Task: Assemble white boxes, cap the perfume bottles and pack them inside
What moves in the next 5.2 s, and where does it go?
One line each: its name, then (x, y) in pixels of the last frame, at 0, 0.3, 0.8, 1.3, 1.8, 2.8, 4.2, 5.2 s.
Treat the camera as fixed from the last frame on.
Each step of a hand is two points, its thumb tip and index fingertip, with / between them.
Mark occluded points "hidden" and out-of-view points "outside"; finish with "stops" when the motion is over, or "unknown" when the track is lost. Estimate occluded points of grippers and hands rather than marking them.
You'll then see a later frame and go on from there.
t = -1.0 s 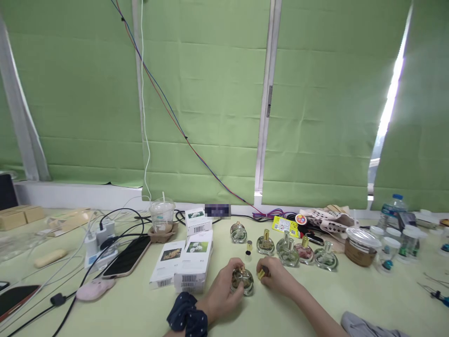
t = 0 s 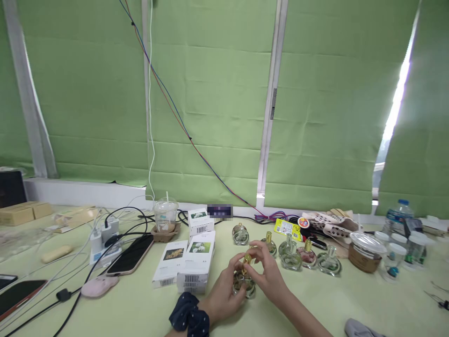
yellowish glass perfume bottle: (245, 286) (244, 285) (245, 284) (260, 266) (266, 259) (267, 252) stops
gold bottle cap: (248, 259) (246, 266) (245, 270) (262, 253) (268, 247) (268, 241) stops
pale green glass perfume bottle: (241, 236) (241, 236) (241, 236) (241, 236) (241, 236) (238, 235) (233, 259) (245, 273)
silver bottle cap: (250, 258) (250, 258) (250, 258) (250, 258) (250, 258) (250, 258) hidden (260, 273)
left hand: (243, 285)/(245, 254) (242, 287)/(249, 263) (241, 288)/(250, 265) (236, 288)/(242, 253) (238, 278)/(240, 254) (231, 276)/(229, 252) (230, 261)/(229, 247) (243, 272)/(244, 253)
right hand: (248, 264)/(249, 246) (246, 270)/(246, 250) (246, 279)/(244, 255) (264, 266)/(259, 246) (271, 256)/(267, 241) (248, 237)/(241, 223) unknown

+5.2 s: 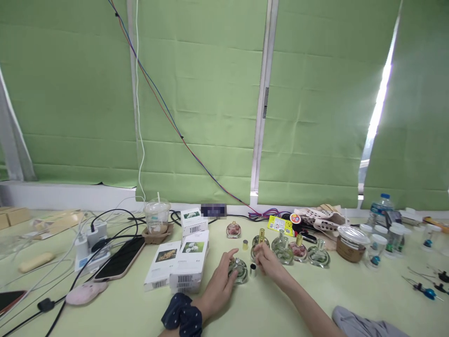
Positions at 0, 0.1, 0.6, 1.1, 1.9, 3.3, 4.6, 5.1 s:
pale green glass perfume bottle: (238, 271) (239, 272) (240, 275) (240, 276) (241, 275) (240, 277) (320, 270) (322, 269)
silver bottle cap: (253, 270) (253, 270) hidden hidden (257, 270) (240, 263) (326, 259) (328, 256)
left hand: (237, 270)/(238, 251) (237, 272)/(239, 252) (239, 274)/(242, 255) (240, 275)/(244, 261) (239, 274)/(242, 261) (239, 272)/(243, 255) (234, 262)/(237, 254) (231, 266)/(231, 254)
right hand: (254, 248)/(254, 252) (251, 251)/(254, 254) (239, 259)/(243, 251) (238, 261)/(239, 255) (262, 277)/(253, 273) (240, 265)/(240, 252) (322, 270)/(323, 261) (312, 250)/(322, 242)

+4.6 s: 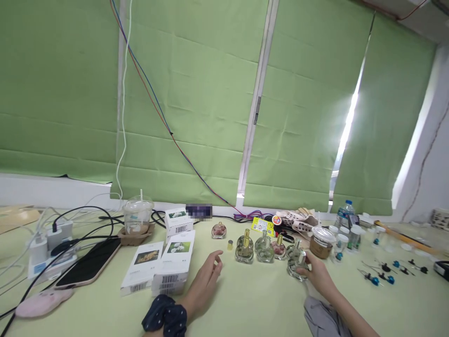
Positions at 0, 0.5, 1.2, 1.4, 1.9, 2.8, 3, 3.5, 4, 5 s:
pink glass perfume bottle: (219, 231) (219, 231) (215, 236) (215, 235) (212, 260) (214, 262) (214, 263) (215, 262) (218, 265) (219, 266)
gold bottle cap: (230, 245) (230, 245) (230, 245) (230, 245) hidden hidden (226, 252) (235, 266) (237, 272) (236, 279)
left hand: (221, 262)/(224, 254) (216, 267)/(217, 255) (209, 280)/(207, 256) (208, 281)/(206, 256) (212, 275)/(205, 248) (211, 266)/(213, 252) (212, 265)/(213, 251) (212, 261)/(214, 251) (215, 263)/(219, 252) (219, 265)/(216, 248)
right hand: (299, 267)/(300, 259) (292, 249)/(300, 242) (217, 233)/(215, 222) (217, 235)/(215, 221) (211, 264)/(207, 241) (214, 245)/(214, 244) (228, 254)/(221, 253) (232, 254)/(235, 269) (234, 272)/(233, 273) (234, 254)/(235, 261)

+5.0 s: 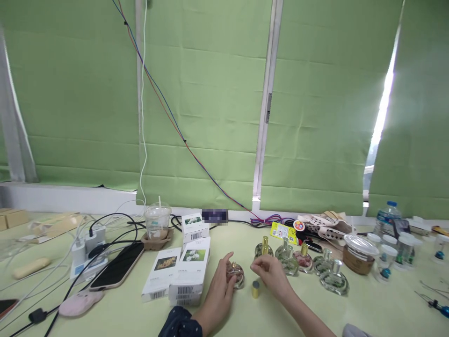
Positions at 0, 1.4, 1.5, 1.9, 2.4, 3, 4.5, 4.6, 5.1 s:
pink glass perfume bottle: (236, 275) (235, 277) (235, 277) (236, 276) (236, 276) (236, 276) (236, 279) (236, 277) (252, 278)
gold bottle cap: (255, 289) (255, 289) (255, 289) (255, 289) (255, 285) (250, 249) (235, 263) (235, 264) (256, 265)
left hand: (235, 275)/(233, 255) (234, 274)/(235, 258) (234, 274)/(235, 258) (235, 274)/(237, 260) (235, 275)/(236, 262) (234, 274)/(232, 255) (235, 276)/(239, 258) (233, 287)/(238, 256) (229, 289)/(235, 257)
right hand: (252, 264)/(253, 270) (235, 265)/(231, 253) (235, 264)/(231, 252) (236, 265)/(231, 253) (253, 292)/(250, 281) (247, 254)/(249, 246) (237, 267)/(233, 259) (235, 276)/(231, 258) (259, 281)/(249, 257)

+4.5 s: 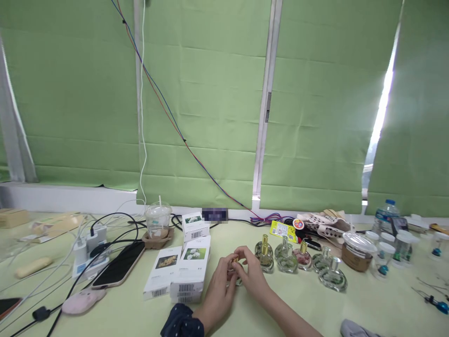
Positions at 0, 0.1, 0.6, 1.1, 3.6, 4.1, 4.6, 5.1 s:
pink glass perfume bottle: (236, 277) (236, 276) (252, 276) (309, 281) (318, 279) stops
gold bottle cap: (235, 261) (235, 262) (256, 263) (311, 268) (319, 263) stops
white box with orange flower picture: (163, 271) (163, 271) (163, 271) (163, 271) (165, 271) (146, 290) outside outside
left hand: (235, 275)/(239, 257) (233, 285)/(238, 255) (230, 287)/(236, 256) (232, 287)/(241, 259) (179, 240)/(178, 238) (151, 267)/(143, 255) outside outside
right hand: (237, 265)/(234, 258) (235, 274)/(232, 257) (259, 279)/(249, 256) (316, 281)/(304, 261) outside outside outside outside/(250, 328)

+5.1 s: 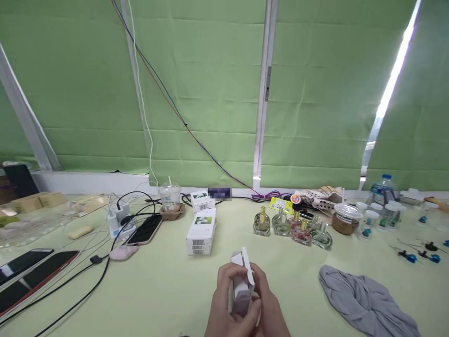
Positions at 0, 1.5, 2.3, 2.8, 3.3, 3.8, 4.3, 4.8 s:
yellowish glass perfume bottle: (262, 227) (262, 227) (259, 227) (257, 219) (239, 247) (241, 264) (239, 269) (236, 271)
gold bottle cap: (262, 217) (262, 217) (261, 218) (266, 211) (248, 234) (245, 253) (241, 261) (240, 270)
white box with orange flower picture: (242, 283) (239, 279) (230, 278) (232, 275) (233, 277) (241, 283) stops
left hand: (253, 300)/(247, 276) (249, 304)/(245, 264) (215, 268)/(229, 266) (218, 267)/(231, 269) (221, 270)/(231, 270) (247, 283)/(222, 245) (244, 281)/(221, 245) (243, 279)/(221, 245)
right hand: (236, 306)/(244, 265) (246, 307)/(243, 287) (265, 229)/(260, 212) (259, 222)/(267, 205) (245, 249)/(247, 225) (247, 270)/(241, 243) (246, 274)/(236, 254) (250, 273)/(236, 266)

